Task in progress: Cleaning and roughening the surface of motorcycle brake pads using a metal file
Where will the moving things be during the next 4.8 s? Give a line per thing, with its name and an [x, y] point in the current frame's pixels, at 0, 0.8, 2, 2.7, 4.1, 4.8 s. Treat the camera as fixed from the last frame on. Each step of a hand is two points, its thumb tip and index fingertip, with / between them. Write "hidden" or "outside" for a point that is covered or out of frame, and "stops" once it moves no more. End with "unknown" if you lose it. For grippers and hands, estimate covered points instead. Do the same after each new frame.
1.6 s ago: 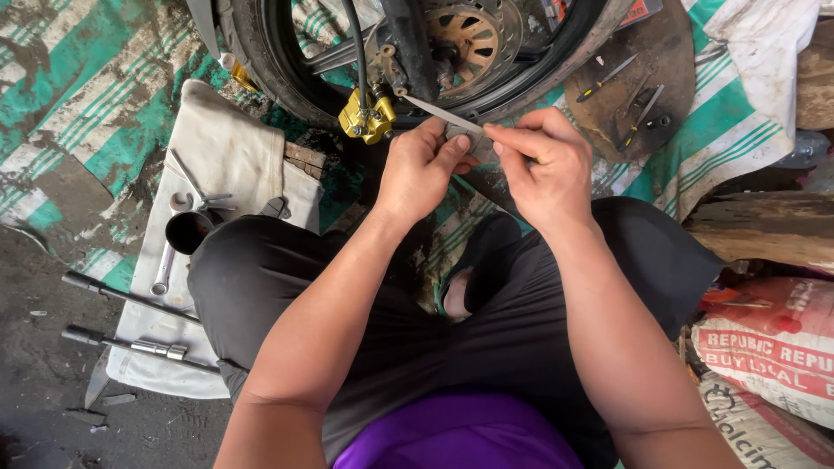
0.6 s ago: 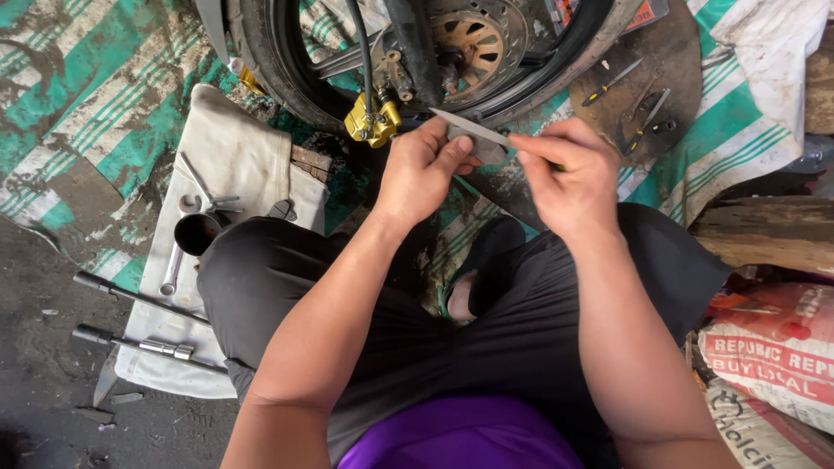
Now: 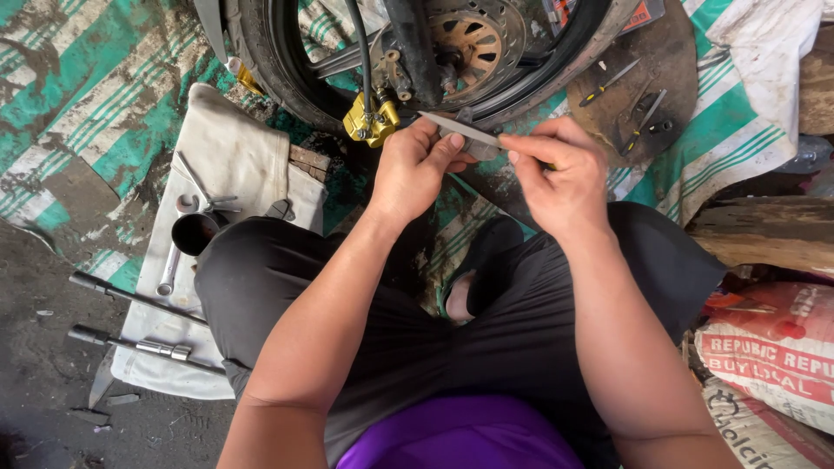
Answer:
metal file with yellow and black handle: [476, 134] [467, 139] [569, 102] [512, 133] [511, 111] [597, 80]
gray brake pad: [469, 141] [469, 143] [427, 156] [354, 192] [452, 136] hidden
left hand: [462, 133]/[462, 150] [464, 137]/[465, 155] [439, 169]/[437, 162] [337, 179]/[344, 185] [428, 137]/[433, 141] [423, 123]/[439, 125]
right hand: [514, 150]/[502, 139] [507, 154]/[493, 145] [574, 152]/[576, 120] [549, 173]/[534, 151] [522, 164]/[510, 140] [558, 134]/[590, 88]

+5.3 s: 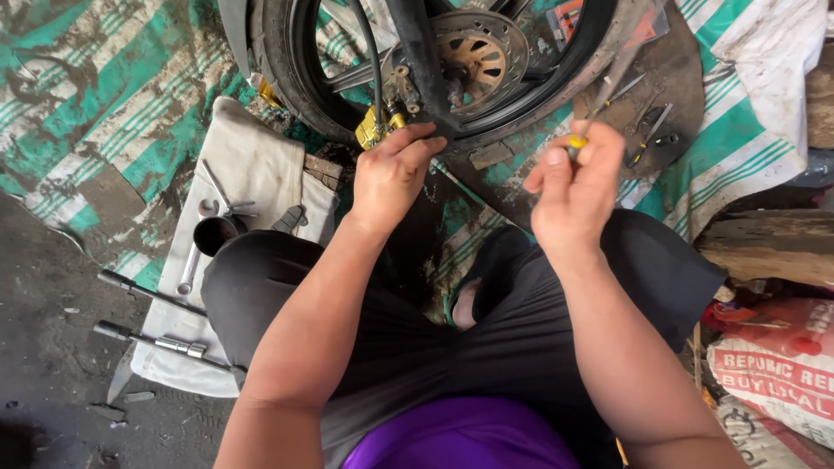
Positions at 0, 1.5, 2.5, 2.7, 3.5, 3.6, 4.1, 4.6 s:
metal file with yellow and black handle: [602, 99] [486, 136] [455, 135] [448, 133] [468, 142] [458, 136] [461, 137] [472, 143]
left hand: [428, 142]/[443, 144] [403, 125]/[411, 112] [443, 144]/[429, 130] [429, 137]/[419, 128] [429, 130]/[418, 123] [438, 135]/[427, 126] [436, 135]/[425, 127] [428, 132]/[421, 124]
right hand: [562, 146]/[578, 122] [519, 176]/[506, 153] [504, 169]/[473, 146] [499, 168]/[467, 143] [519, 177]/[489, 154] [508, 170]/[478, 148] [515, 175]/[482, 149] [524, 181]/[493, 156]

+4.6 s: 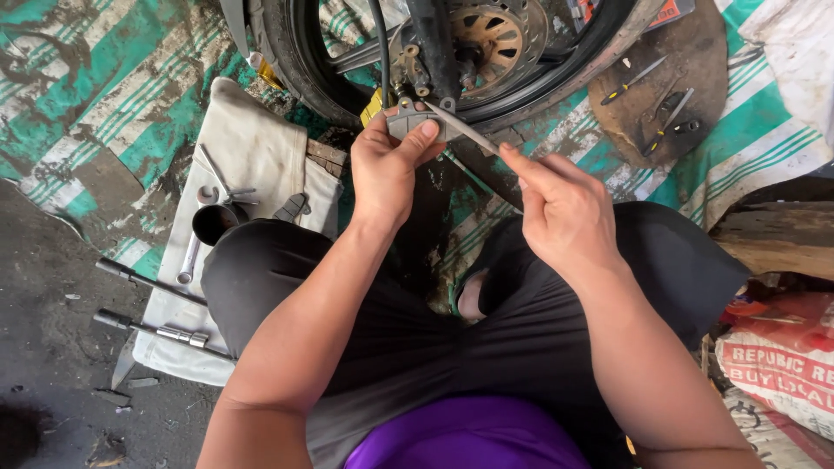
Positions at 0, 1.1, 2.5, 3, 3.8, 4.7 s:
metal file with yellow and black handle: [476, 135] [471, 132] [482, 138] [484, 139] [616, 64] [580, 7]
gray brake pad: [422, 122] [419, 118] [423, 129] [423, 131] [461, 114] [523, 48]
left hand: [429, 122]/[421, 113] [429, 119]/[417, 109] [431, 126]/[417, 121] [429, 129]/[417, 123] [459, 127]/[450, 85] [501, 53]/[497, 32]
right hand: [531, 177]/[498, 150] [530, 172]/[495, 147] [542, 174]/[510, 152] [548, 164]/[512, 145] [578, 104]/[565, 100] [557, 66]/[557, 50]

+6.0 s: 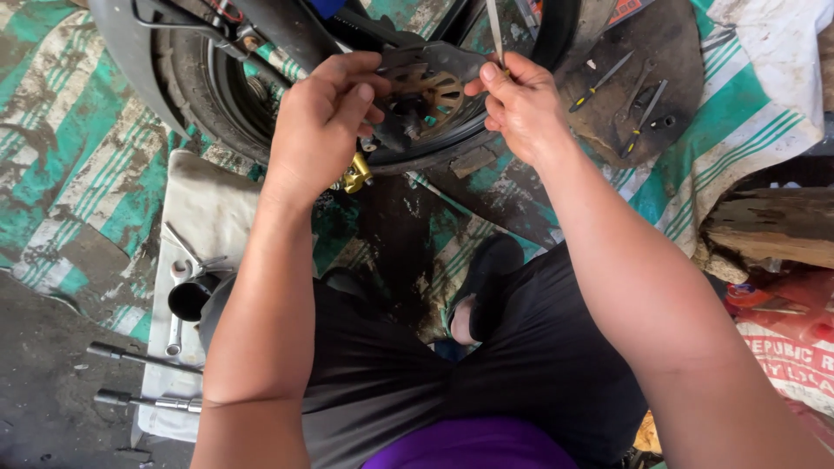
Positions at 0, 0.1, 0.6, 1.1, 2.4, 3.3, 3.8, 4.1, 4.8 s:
metal file with yellow and black handle: [496, 33] [496, 34] [486, 52] [483, 52] [492, 29] [489, 38] [492, 37] [482, 35] [472, 35]
gray brake pad: [455, 60] [454, 60] [456, 61] [450, 78] [452, 58] [457, 62] [460, 61] [455, 66] [449, 74]
left hand: [362, 96]/[373, 58] [348, 94]/[359, 60] [338, 105]/[340, 85] [323, 107]/[326, 90] [457, 108]/[449, 104] [447, 69]/[457, 89] [443, 71]/[461, 96] [441, 65]/[457, 94] [436, 78]/[455, 98]
right hand: [486, 66]/[483, 68] [486, 66]/[483, 65] [480, 84]/[477, 82] [478, 90]/[473, 79] [473, 70]/[483, 57] [480, 76]/[490, 67] [481, 76]/[491, 68] [477, 79]/[487, 70] [472, 82]/[484, 69]

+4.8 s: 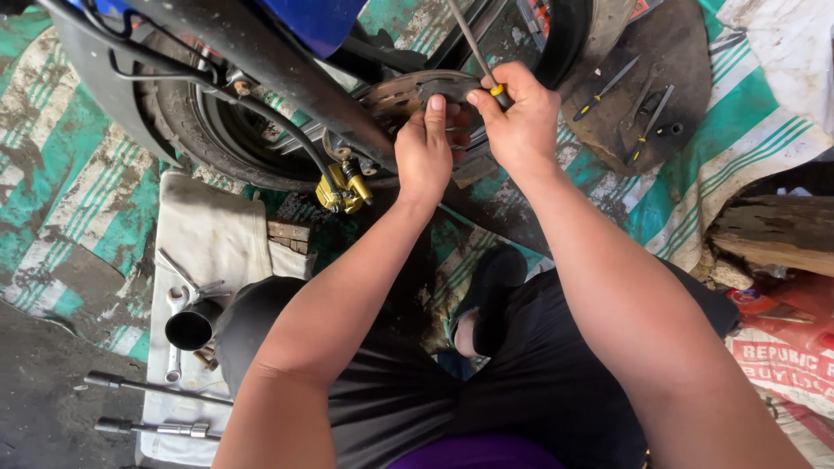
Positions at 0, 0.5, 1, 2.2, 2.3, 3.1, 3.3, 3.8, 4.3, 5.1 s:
metal file with yellow and black handle: [474, 50] [469, 46] [466, 50] [466, 51] [465, 52] [465, 49] [468, 48] [480, 46] [473, 64] [533, 109]
gray brake pad: [450, 91] [455, 88] [453, 88] [454, 91] [453, 91] [457, 89] [458, 88] [464, 88] [469, 99] [543, 145]
left hand: [436, 97]/[456, 116] [439, 94]/[459, 114] [436, 94]/[456, 112] [439, 97]/[457, 114] [439, 96]/[458, 113] [443, 95]/[461, 113] [444, 95]/[464, 113] [450, 94]/[469, 112] [464, 108]/[471, 124] [438, 138]/[411, 94]
right hand: [475, 98]/[488, 85] [475, 100]/[477, 74] [470, 102]/[475, 82] [472, 106]/[477, 87] [472, 106]/[478, 87] [477, 105]/[477, 85] [479, 105]/[481, 85] [482, 102]/[492, 80] [489, 112]/[496, 98] [564, 146]/[574, 126]

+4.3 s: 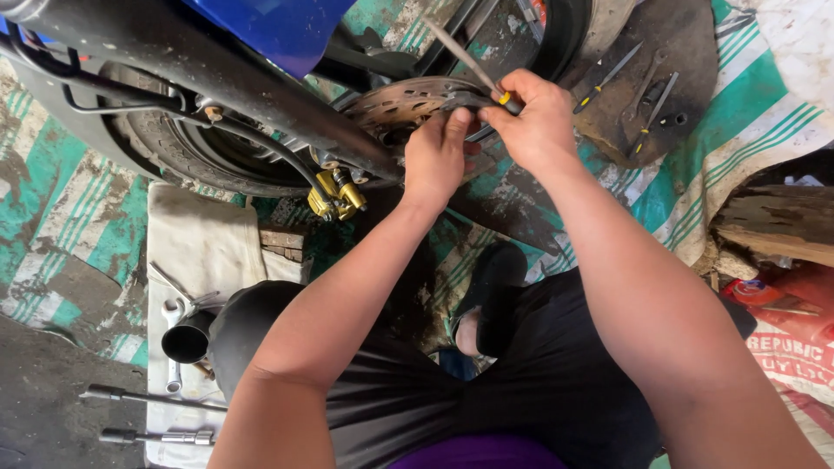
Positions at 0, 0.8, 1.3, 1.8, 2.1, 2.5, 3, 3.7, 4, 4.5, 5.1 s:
metal file with yellow and black handle: [473, 65] [537, 112] [536, 110] [543, 103] [545, 103] [580, 74] [502, 28] [466, 37] [476, 38] [475, 38] [466, 32]
gray brake pad: [469, 102] [547, 149] [549, 147] [554, 142] [557, 143] [566, 128] [456, 67] stops
left hand: [464, 113]/[472, 128] [438, 141]/[409, 97] [417, 136]/[412, 114] [436, 147]/[430, 123] [442, 138]/[422, 97] [462, 183]/[444, 162] [415, 81]/[417, 26] [423, 73]/[420, 53] [428, 64]/[425, 51] [425, 73]/[423, 47] [438, 73]/[450, 43]
right hand: [491, 115]/[498, 100] [569, 151]/[581, 129] [570, 148]/[583, 134] [577, 143]/[591, 125] [580, 145]/[594, 125] [603, 127]/[608, 112] [495, 74]/[497, 62] [476, 86]/[488, 65] [480, 76]/[495, 62] stops

